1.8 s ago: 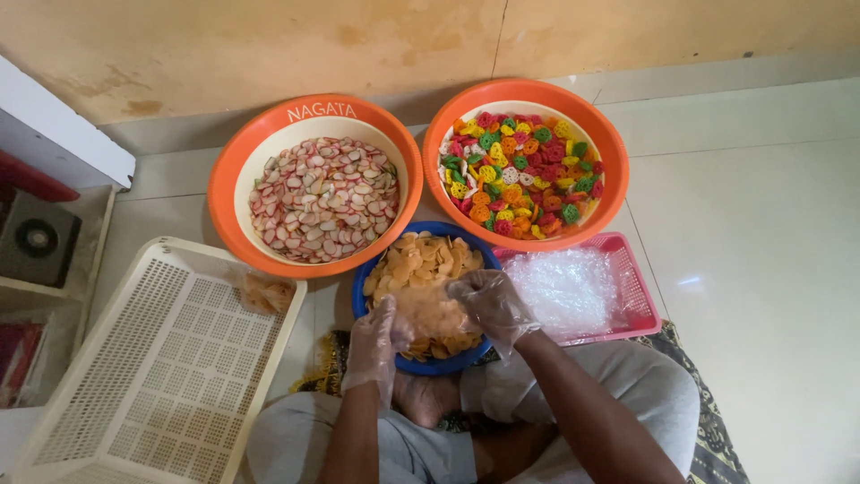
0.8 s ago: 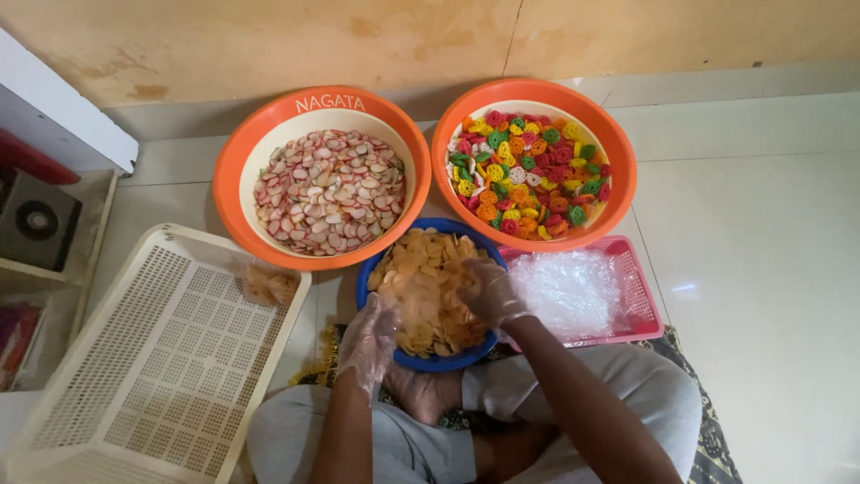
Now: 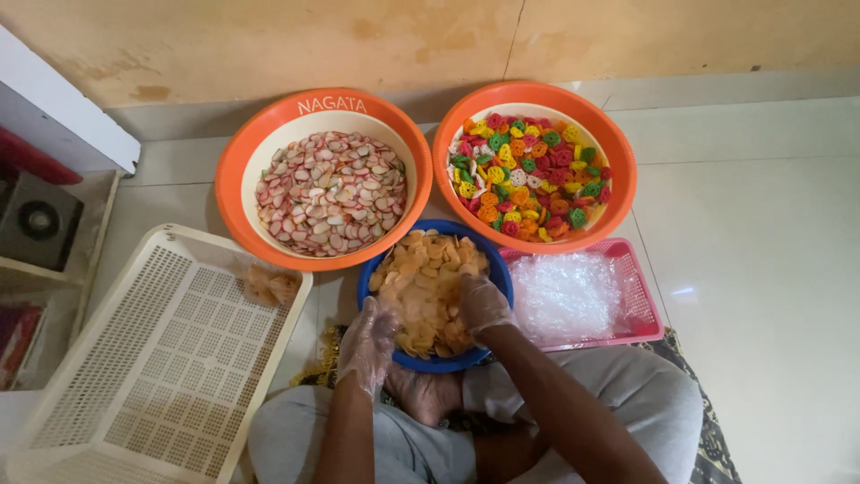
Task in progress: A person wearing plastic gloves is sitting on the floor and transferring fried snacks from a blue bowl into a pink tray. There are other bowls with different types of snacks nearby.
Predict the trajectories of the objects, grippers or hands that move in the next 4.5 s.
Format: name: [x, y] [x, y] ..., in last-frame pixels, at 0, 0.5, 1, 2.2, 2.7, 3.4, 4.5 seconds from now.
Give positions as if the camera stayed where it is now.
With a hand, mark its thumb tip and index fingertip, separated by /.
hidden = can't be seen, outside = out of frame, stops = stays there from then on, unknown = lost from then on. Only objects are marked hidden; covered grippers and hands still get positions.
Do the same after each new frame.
left hand: [371, 296]/[380, 307] [367, 297]/[377, 301] [369, 300]/[379, 309] [393, 291]/[405, 292] [372, 298]/[386, 297] [373, 298]/[386, 308] [396, 300]/[398, 322]
right hand: [465, 289]/[464, 286] [472, 277]/[476, 283] [476, 277]/[481, 270] [436, 281]/[432, 266] [461, 273]/[455, 282] [451, 313]/[457, 294] [448, 307]/[448, 290]

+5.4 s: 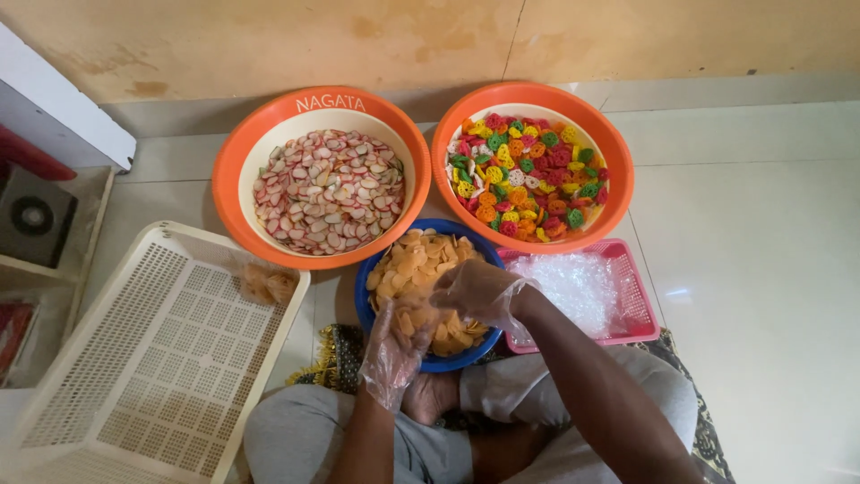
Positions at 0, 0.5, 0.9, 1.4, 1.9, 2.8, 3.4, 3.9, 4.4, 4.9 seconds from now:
clear plastic snack bag: [417, 313] [418, 314] [416, 311] [383, 311] [383, 309] [406, 308] [413, 312] [405, 309] stops
left hand: [392, 291]/[403, 299] [393, 291]/[403, 301] [391, 295]/[401, 305] [352, 299]/[359, 307] [351, 297]/[365, 303] [382, 300]/[391, 304] [393, 299]/[400, 309] [376, 306]/[398, 299] [374, 290]/[389, 297] [376, 295]/[392, 295]
right hand: [438, 294]/[440, 289] [432, 308]/[430, 304] [434, 265]/[436, 280] [450, 249]/[425, 235] [449, 263]/[444, 257] [454, 269]/[458, 252] [434, 291]/[429, 281] [462, 259]/[453, 254] [456, 294]/[465, 290] [455, 291]/[461, 292]

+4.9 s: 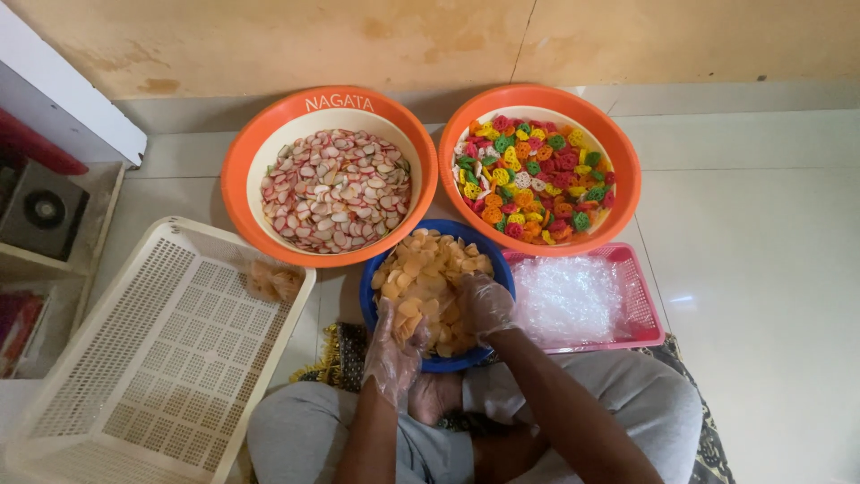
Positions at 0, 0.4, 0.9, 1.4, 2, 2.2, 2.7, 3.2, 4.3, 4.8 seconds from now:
left hand: [384, 295]/[400, 295] [383, 297]/[400, 299] [386, 296]/[404, 301] [400, 301]/[412, 305] [383, 305]/[419, 300] [387, 304]/[409, 311] [399, 306]/[411, 306] [396, 304]/[406, 303] [389, 304]/[404, 306] [386, 304]/[401, 303]
right hand: [463, 293]/[468, 294] [463, 297]/[470, 302] [462, 285]/[468, 277] [446, 299]/[440, 284] [461, 260]/[452, 249] [467, 291]/[462, 279] [468, 299]/[474, 299] [464, 311]/[474, 297] [462, 329]/[478, 299] [464, 300]/[472, 298]

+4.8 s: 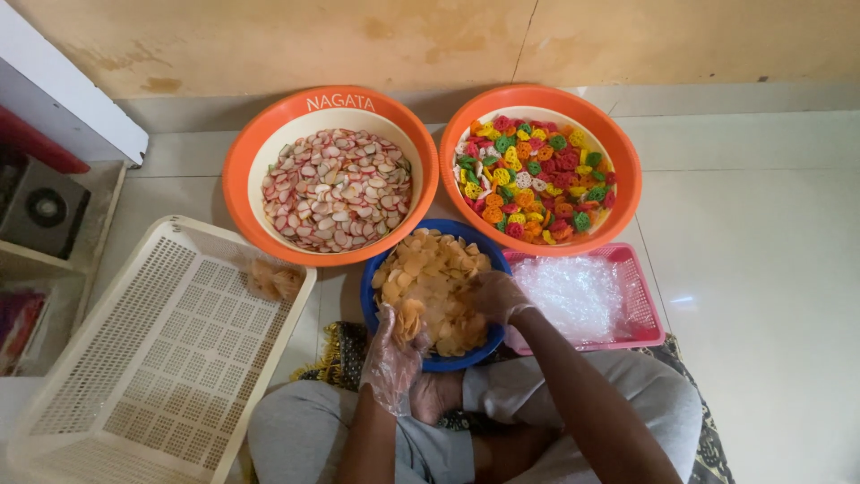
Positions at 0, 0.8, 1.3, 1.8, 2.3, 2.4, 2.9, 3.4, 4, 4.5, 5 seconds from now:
clear plastic snack bag: [411, 315] [421, 312] [418, 312] [423, 315] [416, 314] [416, 314] [413, 313] [423, 307] [428, 314] [425, 316] [427, 308]
left hand: [385, 303]/[400, 302] [392, 309]/[409, 307] [388, 310]/[404, 296] [396, 317]/[408, 304] [387, 314]/[404, 301] [387, 314]/[401, 298] [389, 316]/[403, 300] [397, 314]/[406, 303] stops
right hand: [464, 298]/[471, 296] [452, 294]/[439, 282] [448, 268]/[453, 280] [444, 284]/[444, 295] [470, 313]/[475, 308] [451, 314]/[479, 303] [476, 302]/[482, 302] [468, 267]/[460, 258] [446, 283]/[441, 271] [438, 308]/[433, 300] [452, 300]/[448, 295]

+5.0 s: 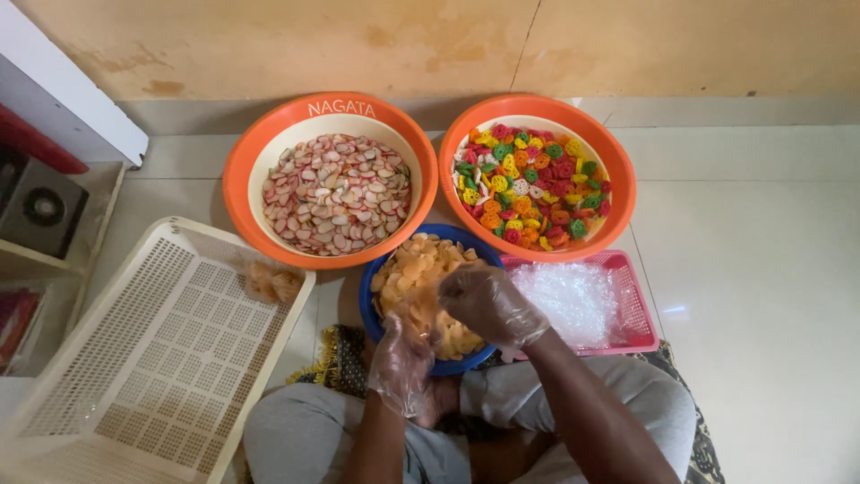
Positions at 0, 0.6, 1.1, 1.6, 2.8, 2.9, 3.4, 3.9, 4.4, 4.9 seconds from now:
clear plastic snack bag: [423, 312] [446, 302] [452, 298] [445, 304] [375, 312] [341, 316] [198, 276] [213, 268] [204, 269] [228, 262]
left hand: [393, 319]/[407, 304] [449, 290]/[438, 287] [449, 282]/[440, 275] [430, 285]/[431, 280] [376, 290]/[364, 283] [330, 291]/[319, 285] [189, 298]/[178, 286] [218, 273]/[214, 270] [207, 282]/[198, 279] [197, 282]/[180, 271]
right hand: [447, 303]/[444, 298] [464, 303]/[457, 292] [460, 317]/[458, 282] [453, 302]/[452, 293] [383, 304]/[379, 298] [345, 309]/[343, 300] [217, 269]/[215, 268] [211, 260]/[222, 263] [216, 270]/[221, 271] [268, 277]/[273, 270]

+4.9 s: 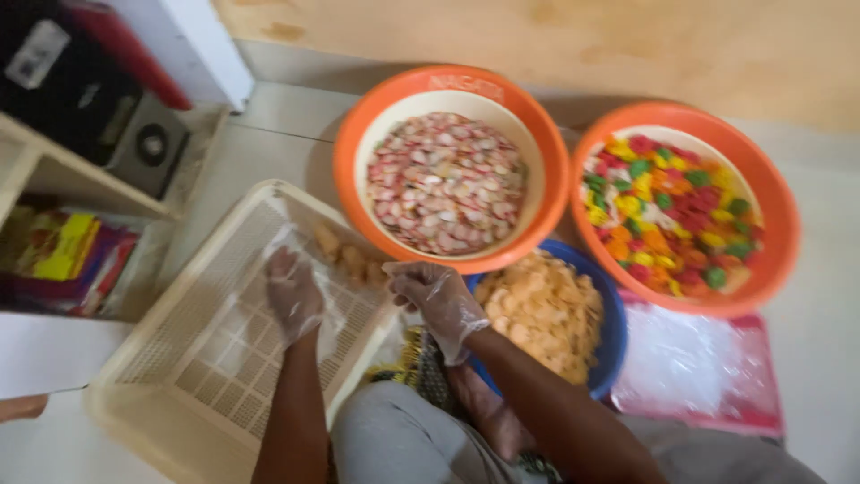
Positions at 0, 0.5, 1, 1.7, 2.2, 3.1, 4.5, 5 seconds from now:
clear plastic snack bag: hidden hidden hidden [675, 347] [692, 347] [619, 362] [575, 359] [541, 344]
left hand: [303, 266]/[286, 250] [507, 303]/[500, 286] [547, 320]/[541, 312] [534, 332]/[526, 326] [574, 356]/[554, 329] [609, 379]/[598, 366] [537, 330]/[534, 332] [499, 328]/[500, 329]
right hand: [393, 282]/[392, 271] [699, 307]/[692, 309] [665, 365]/[673, 335] [689, 338]/[686, 344] [701, 337]/[706, 335] [649, 366]/[645, 336] [590, 369]/[589, 347] [662, 337]/[625, 304]

